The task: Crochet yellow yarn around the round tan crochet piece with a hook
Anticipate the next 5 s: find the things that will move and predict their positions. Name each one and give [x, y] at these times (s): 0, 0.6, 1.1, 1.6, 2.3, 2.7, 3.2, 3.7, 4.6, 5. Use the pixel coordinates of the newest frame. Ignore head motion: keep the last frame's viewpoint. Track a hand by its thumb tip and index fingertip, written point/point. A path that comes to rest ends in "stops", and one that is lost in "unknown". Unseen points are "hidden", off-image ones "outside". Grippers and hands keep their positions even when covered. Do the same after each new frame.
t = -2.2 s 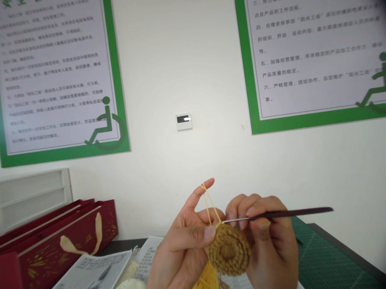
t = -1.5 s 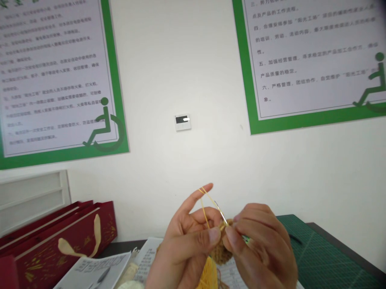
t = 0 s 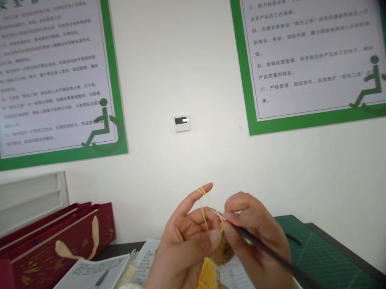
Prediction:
crochet hook with dark red handle: [265, 250] [256, 205] [288, 219] [249, 253] [268, 216] [301, 241] [275, 247] [270, 205] [275, 205] [260, 218]
round tan crochet piece with yellow yarn: [222, 247] [225, 261] [230, 267] [227, 248] [229, 255] [233, 274] [230, 254] [223, 278] [223, 281] [232, 268]
left hand: [222, 230]/[210, 185] [215, 251]/[224, 201] [221, 256]/[235, 205] [228, 238]/[215, 190] [225, 241]/[218, 193] [223, 263]/[235, 207] [231, 244]/[217, 193] [210, 264]/[230, 212] [214, 272]/[232, 216] [233, 265]/[222, 199]
right hand: [228, 221]/[227, 227] [254, 200]/[247, 218] [268, 219]/[260, 223] [227, 227]/[219, 237] [239, 211]/[243, 221] [267, 235]/[260, 233] [232, 224]/[233, 231] [268, 201]/[258, 219] [270, 203]/[262, 220] [240, 225]/[236, 227]

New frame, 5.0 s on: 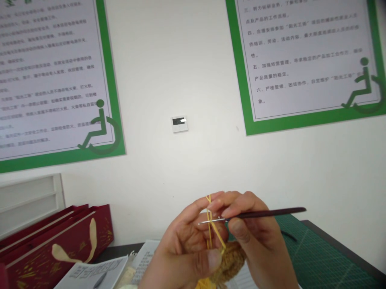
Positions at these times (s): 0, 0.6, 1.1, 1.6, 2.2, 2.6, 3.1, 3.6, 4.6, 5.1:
crochet hook with dark red handle: [253, 214] [267, 216] [273, 220] [257, 202] [285, 217] [291, 230] [242, 248] [246, 200] [241, 240] [253, 204]
round tan crochet piece with yellow yarn: [228, 262] [227, 254] [223, 257] [217, 267] [217, 266] [220, 263] [219, 257] [213, 259] [221, 264] [212, 271]
left hand: [229, 260]/[218, 198] [224, 218]/[212, 194] [227, 219]/[212, 198] [224, 225]/[216, 203] [226, 226]/[215, 202] [227, 226]/[214, 203] [225, 216]/[206, 193] [223, 219]/[212, 205] [229, 222]/[213, 199] [221, 228]/[220, 214]
right hand: [235, 222]/[232, 224] [238, 213]/[235, 214] [239, 214]/[238, 214] [253, 209]/[244, 210] [253, 224]/[242, 220] [250, 232]/[240, 224] [227, 229]/[220, 234] [243, 194]/[236, 214] [228, 230]/[223, 230] [251, 202]/[244, 212]

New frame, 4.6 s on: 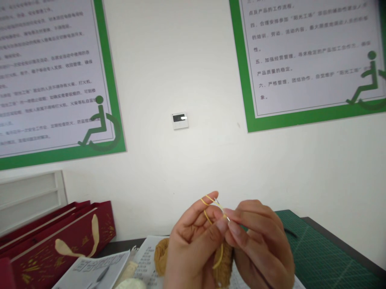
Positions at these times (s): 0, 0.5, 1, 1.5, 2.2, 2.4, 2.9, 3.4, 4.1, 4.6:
crochet hook with dark red handle: [244, 237] [257, 200] [256, 203] [257, 195] [269, 198] [269, 199] [299, 226] [267, 252] [253, 194] [242, 199]
round tan crochet piece with yellow yarn: [223, 262] [214, 268] [219, 256] [215, 251] [216, 250] [215, 249] [218, 247] [221, 256] [214, 251] [217, 242]
left hand: [231, 218]/[215, 195] [223, 225]/[221, 210] [226, 216]/[211, 197] [223, 215]/[207, 187] [223, 215]/[208, 190] [222, 214]/[208, 190] [221, 213]/[206, 190] [221, 216]/[207, 190] [220, 210]/[204, 187] [218, 210]/[203, 189]
right hand: [230, 226]/[225, 227] [254, 198]/[247, 208] [238, 206]/[234, 206] [248, 200]/[240, 203] [250, 202]/[242, 205] [251, 206]/[242, 207] [249, 221]/[238, 219] [229, 234]/[227, 227] [247, 190]/[238, 206] [230, 194]/[230, 210]

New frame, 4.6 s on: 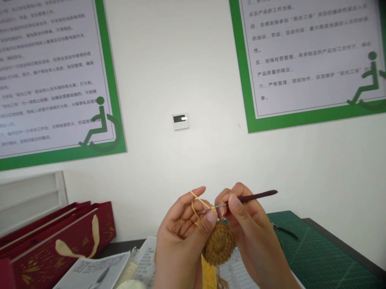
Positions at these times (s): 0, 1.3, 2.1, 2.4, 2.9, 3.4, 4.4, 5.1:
crochet hook with dark red handle: [242, 200] [253, 208] [259, 194] [280, 205] [284, 259] [283, 245] [243, 201] [269, 204]
round tan crochet piece with yellow yarn: [218, 243] [224, 255] [222, 243] [222, 245] [224, 247] [218, 237] [220, 244] [224, 265]
left hand: [218, 210]/[204, 190] [227, 221]/[213, 196] [222, 218]/[212, 198] [223, 218]/[211, 197] [222, 221]/[210, 197] [218, 213]/[198, 189] [220, 210]/[206, 192] [228, 232]/[217, 202]
right hand: [230, 195]/[231, 210] [233, 213]/[224, 215] [253, 199]/[242, 203] [253, 211]/[244, 212] [244, 240]/[233, 237] [237, 222]/[231, 223] [228, 198]/[228, 211] [262, 204]/[250, 212]

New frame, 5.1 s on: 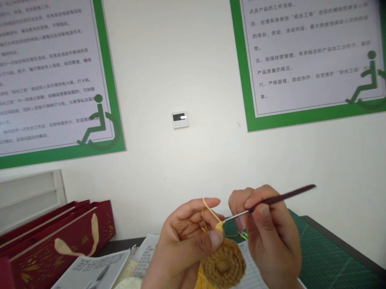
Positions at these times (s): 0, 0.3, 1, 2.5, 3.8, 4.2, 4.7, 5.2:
crochet hook with dark red handle: [268, 202] [248, 207] [257, 193] [290, 219] [259, 212] [279, 233] [241, 200] [251, 200]
round tan crochet piece with yellow yarn: [223, 262] [220, 239] [223, 240] [218, 226] [219, 238] [227, 246] [221, 234] [224, 235]
left hand: [227, 231]/[217, 200] [225, 218]/[212, 196] [223, 215]/[214, 199] [219, 209]/[206, 191] [221, 214]/[205, 192] [232, 235]/[221, 200] [226, 222]/[214, 202] [224, 216]/[211, 194]
right hand: [261, 203]/[250, 211] [224, 210]/[224, 214] [248, 199]/[239, 202] [247, 213]/[240, 213] [231, 211]/[227, 216] [247, 233]/[237, 233] [226, 202]/[226, 215] [235, 202]/[229, 205]

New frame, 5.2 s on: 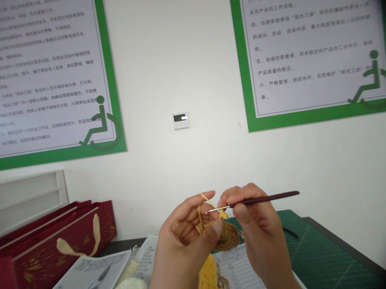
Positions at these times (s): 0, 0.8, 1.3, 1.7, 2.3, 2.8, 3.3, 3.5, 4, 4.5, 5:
crochet hook with dark red handle: [253, 201] [274, 201] [285, 257] [271, 257] [269, 248] [235, 193] [244, 197] [257, 251] [270, 205] [255, 214] [252, 197]
round tan crochet piece with yellow yarn: [226, 236] [218, 241] [217, 239] [219, 238] [220, 227] [219, 231] [221, 235] [220, 237] [226, 254] [221, 236] [221, 239]
left hand: [225, 217]/[212, 195] [223, 216]/[212, 196] [219, 214]/[209, 195] [220, 218]/[209, 195] [221, 209]/[202, 185] [218, 208]/[209, 191] [221, 209]/[209, 191] [221, 211]/[205, 190] [230, 230]/[218, 197] [226, 219]/[213, 196] [222, 220]/[213, 199]
right hand: [237, 203]/[231, 206] [250, 206]/[243, 209] [236, 231]/[228, 240] [239, 234]/[228, 232] [234, 223]/[228, 223] [227, 187]/[228, 212] [230, 195]/[229, 209] [225, 219]/[218, 232] [255, 212]/[247, 216] [225, 217]/[225, 219] [240, 201]/[234, 204]

